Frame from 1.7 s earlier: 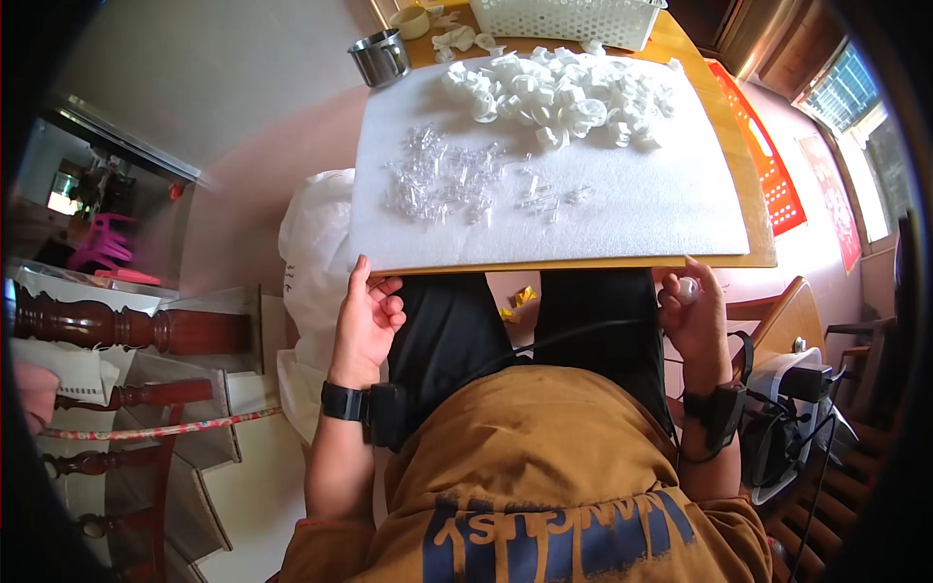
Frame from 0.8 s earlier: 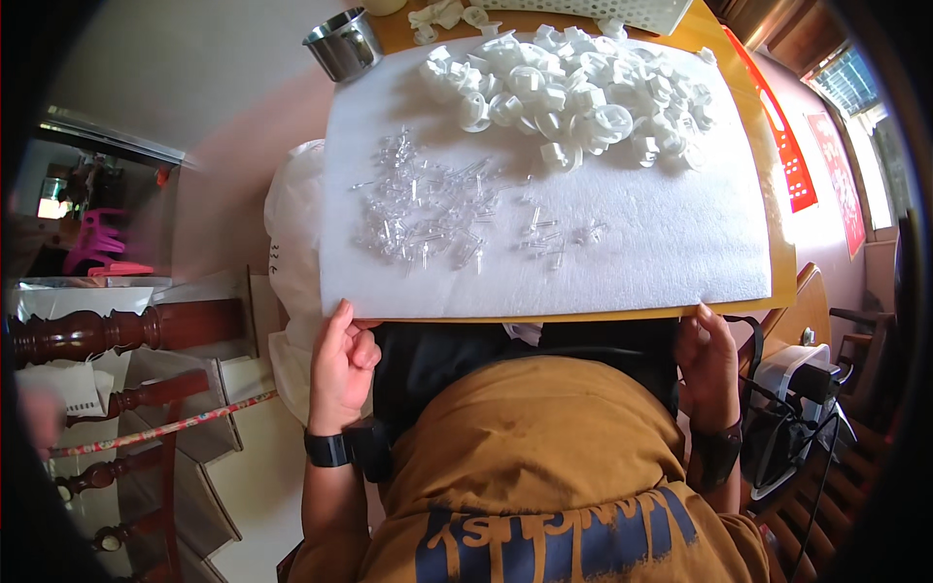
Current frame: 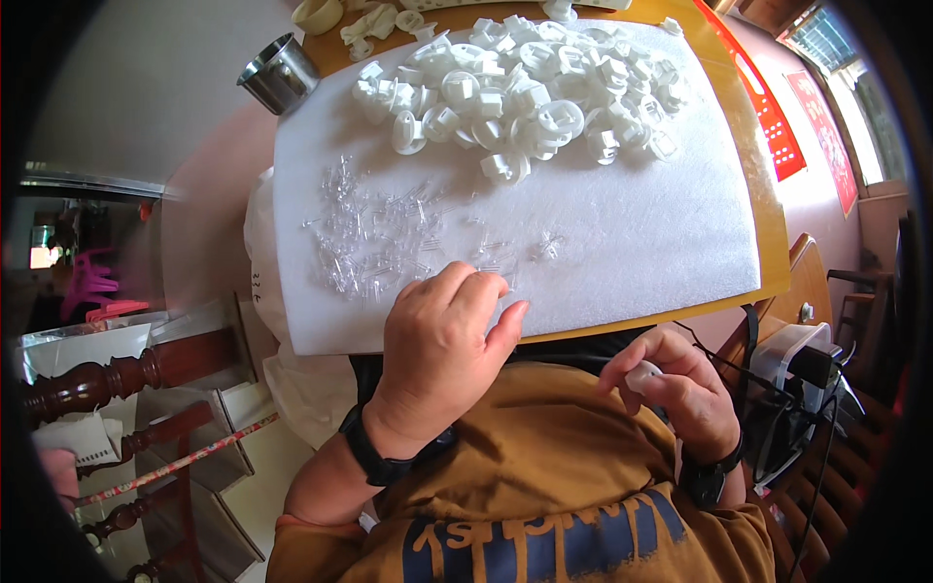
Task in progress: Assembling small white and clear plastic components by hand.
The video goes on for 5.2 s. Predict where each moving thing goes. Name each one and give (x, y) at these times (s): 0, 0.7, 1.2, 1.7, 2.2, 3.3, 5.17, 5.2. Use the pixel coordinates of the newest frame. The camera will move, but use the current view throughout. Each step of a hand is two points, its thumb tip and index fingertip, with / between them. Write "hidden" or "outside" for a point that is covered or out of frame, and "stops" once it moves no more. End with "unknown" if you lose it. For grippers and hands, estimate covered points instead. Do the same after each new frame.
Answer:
round white plastic base: (643, 377) (608, 296) (602, 243) (711, 176) (545, 285) (549, 305) stops
clear LED with wire legs: hidden hidden hidden (504, 304) (481, 370) (536, 353) (533, 332) (533, 332)
left hand: (509, 304)/(498, 293) (510, 289)/(500, 283) (505, 295)/(500, 290) (491, 304)/(490, 295) (460, 387)/(463, 348) (517, 364)/(526, 331) (511, 340)/(519, 318) (511, 342)/(520, 317)
right hand: (643, 378)/(626, 360) (615, 320)/(595, 269) (618, 274)/(582, 215) (731, 196)/(692, 130) (590, 297)/(521, 223) (587, 300)/(513, 260) (563, 354)/(538, 271) (563, 353)/(538, 271)

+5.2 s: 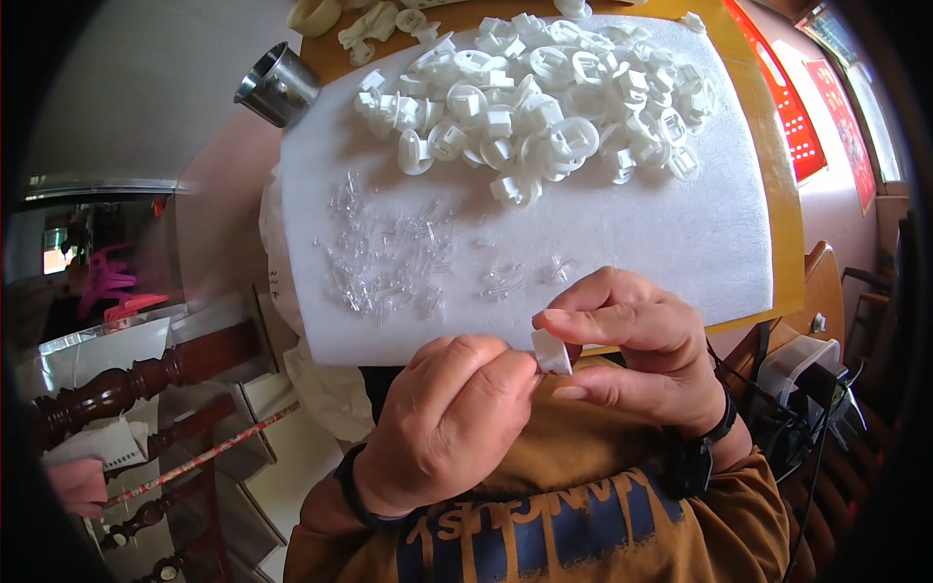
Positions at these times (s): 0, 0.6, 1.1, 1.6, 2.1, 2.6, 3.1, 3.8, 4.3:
round white plastic base: (553, 353) (811, 95) hidden hidden hidden hidden hidden hidden hidden
round white plastic base: (682, 162) (682, 162) (682, 162) (683, 171) (668, 233) (669, 256) (629, 301) (597, 308) (589, 323)
clear LED with wire legs: hidden hidden hidden hidden hidden hidden (511, 300) (531, 346) (573, 359)
left hand: (518, 377)/(526, 362) (480, 375)/(480, 353) (506, 354)/(504, 343) (428, 331)/(426, 327) (491, 307)/(491, 295) (492, 308)/(495, 298) (489, 307)/(490, 296) (518, 349)/(520, 331) (559, 377)/(562, 341)
right hand: (564, 395)/(543, 327) (831, 103)/(810, 90) (755, 172)/(740, 157) (675, 184)/(684, 160) (673, 247)/(676, 197) (702, 254)/(658, 215) (666, 292)/(603, 258) (630, 308)/(575, 265) (618, 326)/(563, 280)

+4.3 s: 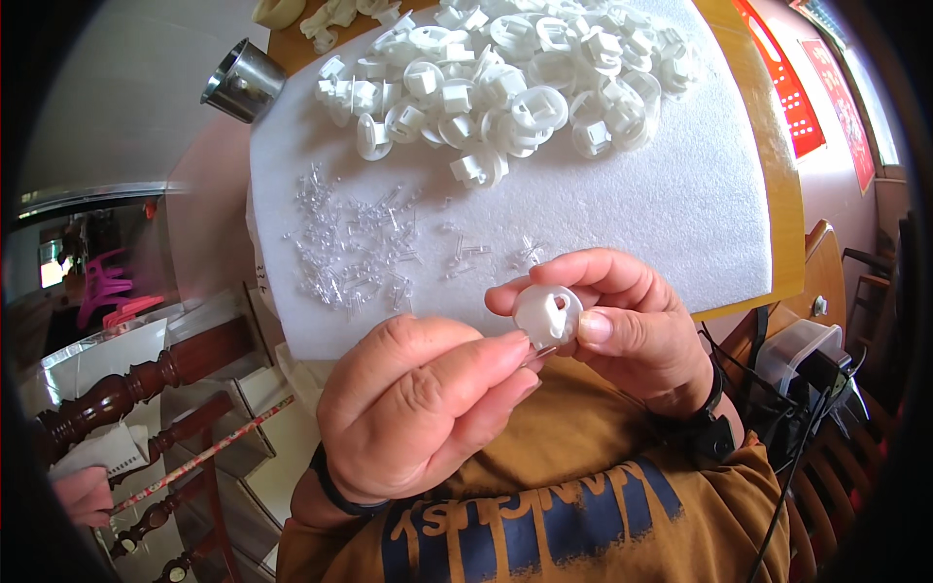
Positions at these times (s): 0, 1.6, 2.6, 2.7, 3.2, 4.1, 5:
clear LED with wire legs: (535, 354) (545, 350) (520, 335) (526, 341) (509, 331) hidden hidden
left hand: (522, 373)/(518, 335) (523, 366)/(531, 334) (505, 343)/(501, 321) (508, 344)/(507, 330) (492, 340)/(495, 326) (396, 333)/(396, 314) (476, 297)/(482, 282)
right hand: (590, 315)/(526, 263) (591, 327)/(534, 276) (567, 352)/(552, 284) (559, 363)/(544, 299) (534, 370)/(518, 295) (825, 109)/(794, 82) (673, 128)/(680, 105)

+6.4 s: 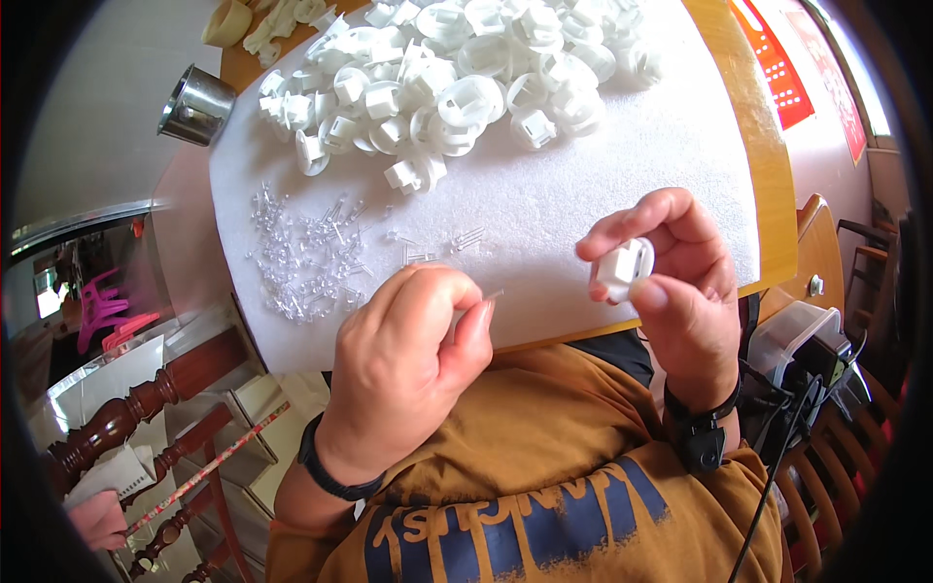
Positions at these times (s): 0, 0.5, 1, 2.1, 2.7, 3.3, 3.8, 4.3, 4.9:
round white plastic base: (624, 267) (568, 289) (544, 311) (513, 327) (521, 330) (522, 327) (520, 323) (516, 321) (518, 345)
clear LED with wire legs: (488, 297) (509, 359) (500, 361) (496, 341) (498, 359) (498, 359) (497, 354) (490, 346) (496, 356)
left hand: (469, 311)/(464, 304) (479, 371)/(479, 350) (485, 368)/(474, 342) (486, 352)/(477, 324) (485, 367)/(466, 350) (493, 370)/(464, 347) (487, 361)/(465, 340) (489, 349)/(478, 334) (486, 354)/(477, 344)
right hand: (636, 292)/(639, 229) (604, 316)/(554, 229) (585, 336)/(532, 259) (553, 342)/(510, 284) (561, 345)/(544, 293) (560, 360)/(556, 309) (558, 356)/(551, 301) (533, 364)/(533, 292) (531, 389)/(509, 318)

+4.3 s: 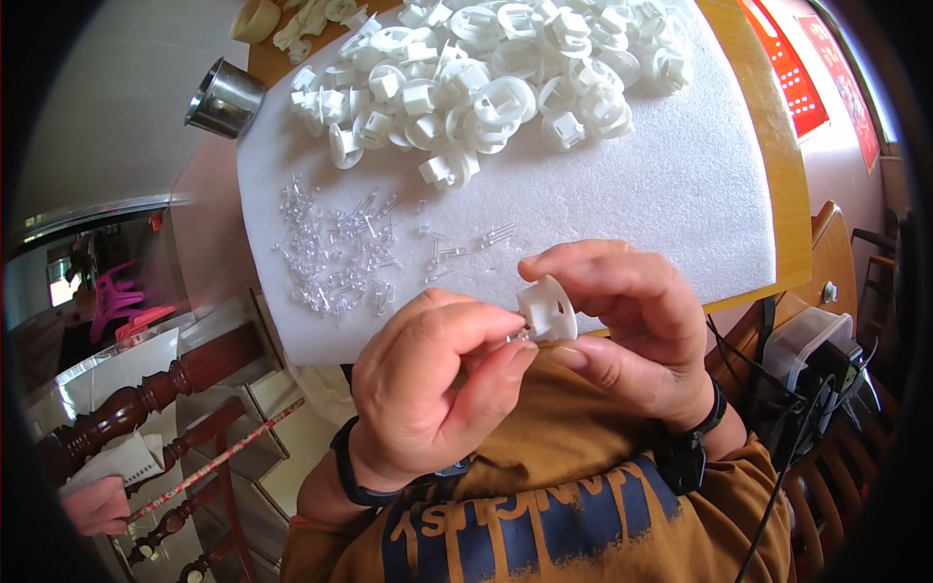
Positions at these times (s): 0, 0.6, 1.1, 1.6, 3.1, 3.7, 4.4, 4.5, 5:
round white plastic base: (547, 310) (548, 333) (555, 328) (811, 50) hidden hidden hidden hidden hidden
round white plastic base: hidden hidden hidden outside outside (754, 110) (625, 245) (604, 248) (556, 281)
left hand: (518, 339)/(509, 322) (515, 344)/(509, 332) (505, 328)/(505, 312) (463, 327)/(467, 306) (361, 331)/(358, 320) (404, 322)/(397, 308) (437, 291)/(429, 288) (436, 294)/(430, 289) (427, 315)/(421, 309)
right hand: (561, 353)/(564, 282) (558, 379)/(541, 305) (537, 369)/(539, 288) unknown

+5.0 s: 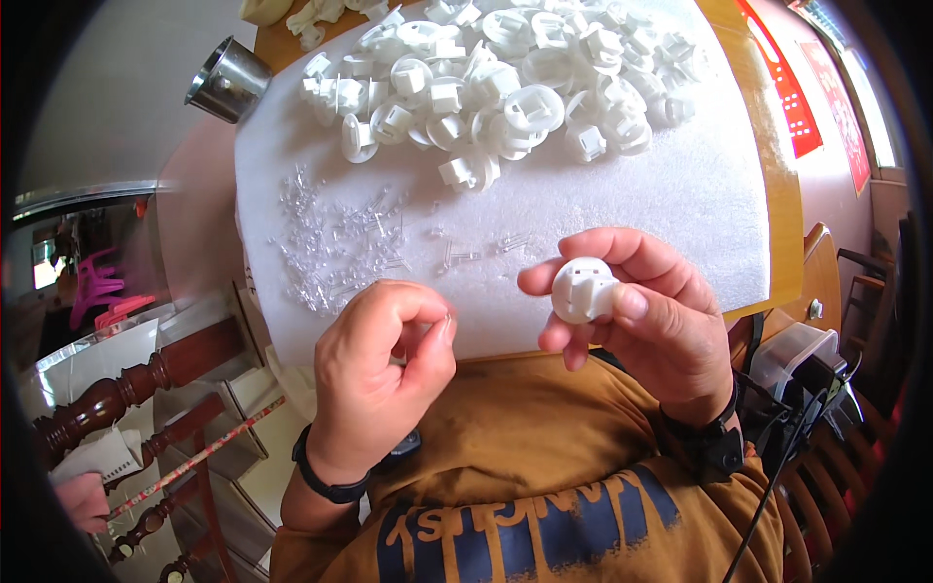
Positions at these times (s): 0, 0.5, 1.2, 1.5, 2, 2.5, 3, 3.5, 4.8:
round white plastic base: (583, 290) (590, 299) (576, 332) (579, 344) (580, 342) (582, 337) (568, 333) (564, 333) (558, 347)
clear LED with wire legs: (450, 318) (527, 369) (550, 382) (563, 378) (570, 376) (573, 371) (566, 359) (555, 359) (522, 349)
left hand: (440, 318)/(436, 312) (497, 372)/(509, 350) (542, 387)/(528, 365) (545, 380)/(541, 366) (543, 380)/(554, 364) (541, 381)/(555, 367) (540, 365)/(554, 349) (537, 357)/(547, 352) (515, 355)/(521, 335)
right hand: (629, 287)/(564, 230) (628, 292)/(566, 246) (600, 247)/(512, 342) (598, 272)/(510, 350) (598, 266)/(514, 350) (605, 275)/(530, 341) (583, 289)/(539, 341) (560, 325)/(551, 330) (539, 404)/(534, 294)

